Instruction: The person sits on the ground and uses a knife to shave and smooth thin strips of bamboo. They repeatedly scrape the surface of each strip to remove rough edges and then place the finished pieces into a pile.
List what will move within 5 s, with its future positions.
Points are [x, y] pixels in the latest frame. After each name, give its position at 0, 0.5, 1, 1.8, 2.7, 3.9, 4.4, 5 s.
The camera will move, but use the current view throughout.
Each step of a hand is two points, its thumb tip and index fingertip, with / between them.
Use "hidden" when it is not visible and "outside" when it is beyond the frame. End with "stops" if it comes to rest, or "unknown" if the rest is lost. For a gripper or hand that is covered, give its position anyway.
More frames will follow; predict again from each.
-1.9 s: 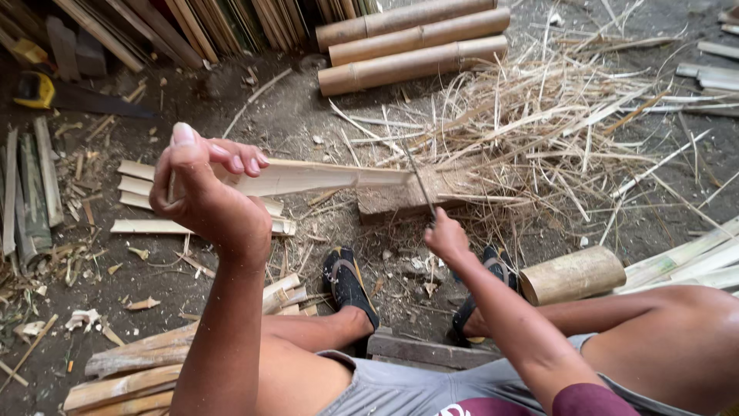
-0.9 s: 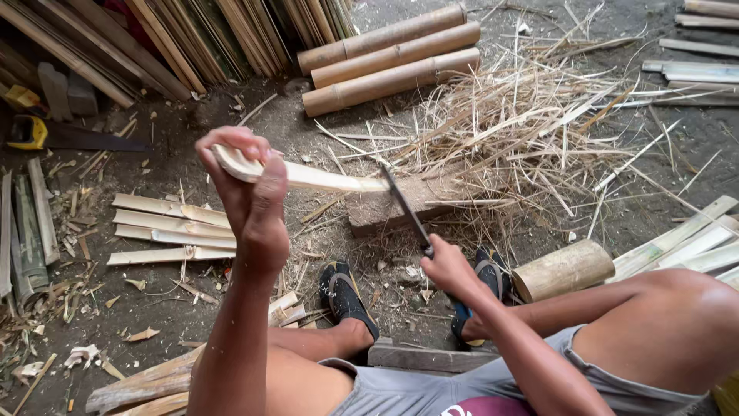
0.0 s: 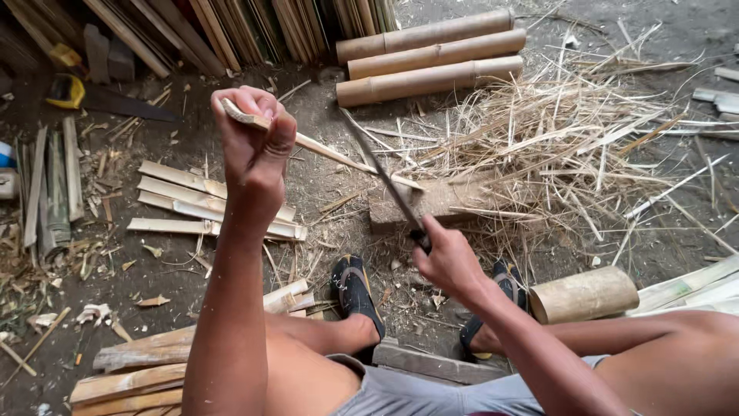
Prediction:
long knife: [395, 194] [425, 196] [401, 171] [404, 181] [393, 197] [488, 202] [484, 205] [426, 213]
pale bamboo strip: [318, 148] [304, 132] [330, 139] [327, 142] [305, 125] [415, 255] [357, 115] [342, 146]
left hand: [290, 111]/[260, 116] [275, 108]/[246, 103] [366, 142]/[320, 137] [309, 114]/[274, 119] [263, 95]/[238, 104] [417, 222]/[419, 218] [385, 141]/[378, 129] [267, 87]/[283, 89]
right hand: [422, 247]/[423, 239] [442, 233]/[446, 219] [431, 249]/[437, 240] [426, 241]/[431, 240] [410, 232]/[420, 227] [490, 239]/[499, 233] [478, 238]/[489, 232] [439, 263]/[448, 250]

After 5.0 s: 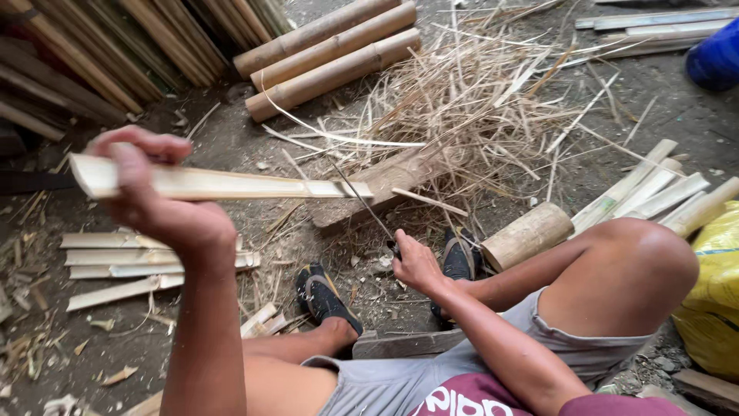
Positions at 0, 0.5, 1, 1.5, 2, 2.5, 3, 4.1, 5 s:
long knife: [372, 213] [343, 218] [360, 206] [372, 197] [376, 204] [356, 219] [310, 242] [385, 207] [371, 199]
pale bamboo strip: [237, 185] [252, 211] [229, 216] [229, 225] [231, 216] [238, 217] [235, 234] [229, 215] [226, 208]
left hand: [129, 154]/[152, 149] [126, 208]/[174, 216] [78, 214]/[116, 218] [70, 227]/[115, 234] [60, 213]/[129, 223] [82, 207]/[146, 225] [109, 234]/[154, 249] [52, 232]/[152, 224] [44, 191]/[115, 221]
right hand: [398, 256]/[403, 241] [357, 256]/[364, 239] [373, 236]/[374, 227] [385, 230]/[388, 219] [397, 240]/[402, 226] [386, 253]/[387, 243] [350, 269]/[355, 256] [400, 242]/[406, 229] [386, 232]/[389, 221]

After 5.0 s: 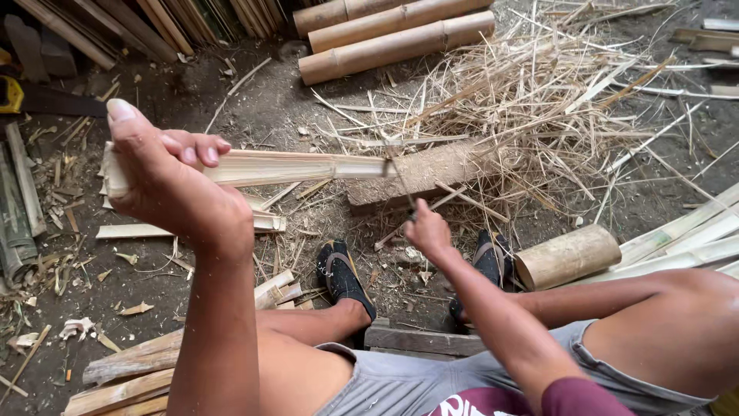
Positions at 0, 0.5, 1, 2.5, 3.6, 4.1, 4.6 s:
long knife: [403, 185] [419, 189] [406, 182] [370, 190] [373, 176] [421, 187] [420, 190]
pale bamboo strip: [277, 168] [276, 169] [293, 163] [285, 144] [280, 142] [256, 142] [264, 126]
left hand: [107, 115]/[168, 160] [130, 107]/[178, 156] [201, 120]/[228, 180] [262, 122]/[247, 128] [229, 95]/[220, 101] [156, 86]/[164, 101] [351, 140]/[341, 138]
right hand: [412, 221]/[416, 211] [430, 225]/[434, 207] [419, 237]/[423, 217] [409, 255]/[415, 248] [396, 232]/[401, 222] [429, 218]/[437, 204] [431, 232]/[435, 224]

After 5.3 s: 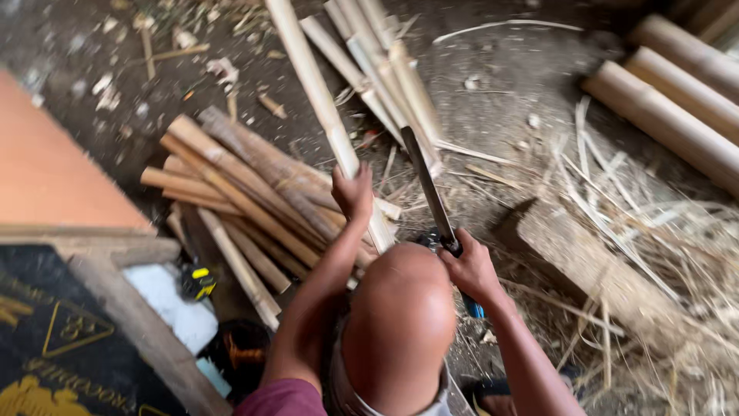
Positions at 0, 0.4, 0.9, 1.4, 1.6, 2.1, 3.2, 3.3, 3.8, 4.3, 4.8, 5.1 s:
long knife: [433, 202] [414, 187] [492, 178] [555, 242] [599, 277] [673, 324] [690, 385] [682, 342] [622, 309] [617, 283] [590, 289] [590, 314]
pale bamboo strip: [328, 118] [294, 150] [321, 148] stops
pale bamboo strip: [381, 87] [381, 87] [381, 87] [536, 101] [580, 155] [725, 333] outside outside [688, 286] [680, 264] [658, 242] [660, 268]
left hand: [364, 165]/[353, 172] [342, 173]/[299, 168] [447, 163]/[465, 157] [725, 138]/[704, 113] outside outside outside outside outside outside outside outside
right hand: [437, 251]/[448, 246] [424, 231]/[436, 228] [478, 220]/[485, 223] [517, 271]/[521, 275] [545, 322]/[551, 327] [590, 372]/[593, 373] outside [604, 393]/[623, 395] [570, 355]/[592, 352] [561, 334]/[574, 325] [549, 328]/[563, 330] [562, 341]/[580, 335]

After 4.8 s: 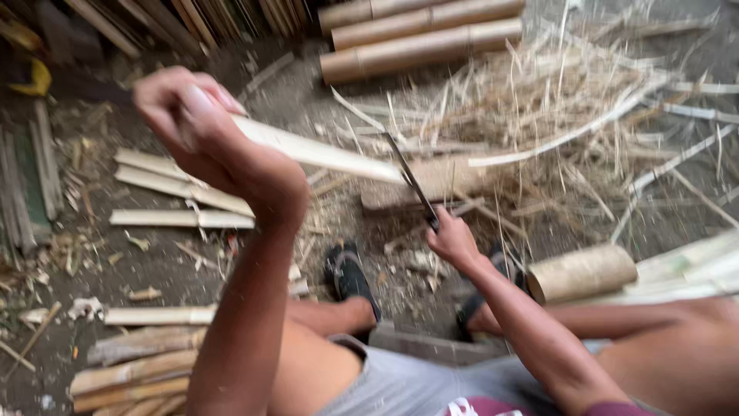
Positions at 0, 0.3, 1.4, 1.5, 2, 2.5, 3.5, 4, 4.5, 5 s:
long knife: [416, 187] [426, 199] [398, 198] [405, 183] [399, 183] [422, 194] [410, 190] [409, 213] [411, 198] [360, 181]
pale bamboo strip: [306, 150] [321, 159] [349, 169] [337, 164] [309, 168] [316, 176] [354, 181] [339, 173] [310, 158] [325, 164]
left hand: [185, 98]/[205, 91] [222, 104]/[245, 105] [301, 142]/[309, 147] [285, 136]/[296, 137] [232, 133]/[246, 139] [229, 138]/[244, 140] [278, 168]/[318, 180] [248, 158]/[288, 178] [176, 124]/[231, 143] [219, 147]/[259, 152]
right hand: [430, 232]/[438, 223] [435, 230]/[441, 215] [404, 228]/[414, 215] [412, 227]/[421, 209] [411, 222]/[417, 211] [429, 230]/[440, 221] [442, 258]/[444, 249] [425, 252]/[430, 242] [425, 236]/[428, 228] [399, 241]/[410, 230]

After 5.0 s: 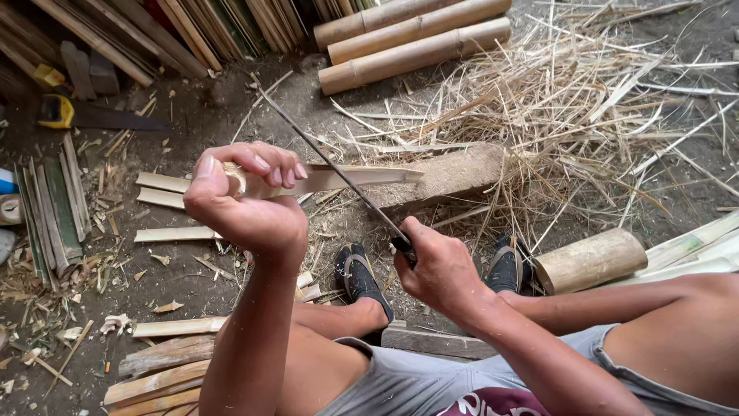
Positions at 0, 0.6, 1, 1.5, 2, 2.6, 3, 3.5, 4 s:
long knife: [358, 192] [424, 192] [438, 195] [441, 195] [409, 195] [414, 183] [429, 189] [404, 170] [424, 185]
pale bamboo strip: [323, 178] [301, 180] [300, 175] [305, 164] [330, 158] [307, 140] [303, 134] [339, 146] [309, 145]
left hand: [215, 169]/[253, 171] [166, 165]/[211, 163] [147, 161]/[202, 157] [169, 131]/[213, 146] [318, 138]/[293, 127] [281, 110]/[269, 117] [270, 100]/[262, 108] [353, 126]/[317, 118] [276, 91]/[252, 99]
right hand: [400, 247]/[411, 236] [437, 234]/[442, 224] [446, 229]/[450, 218] [455, 236]/[457, 220] [439, 255]/[436, 245] [439, 235]/[438, 220] [454, 235]/[458, 224] [417, 234]/[424, 231] [436, 224]/[440, 210]

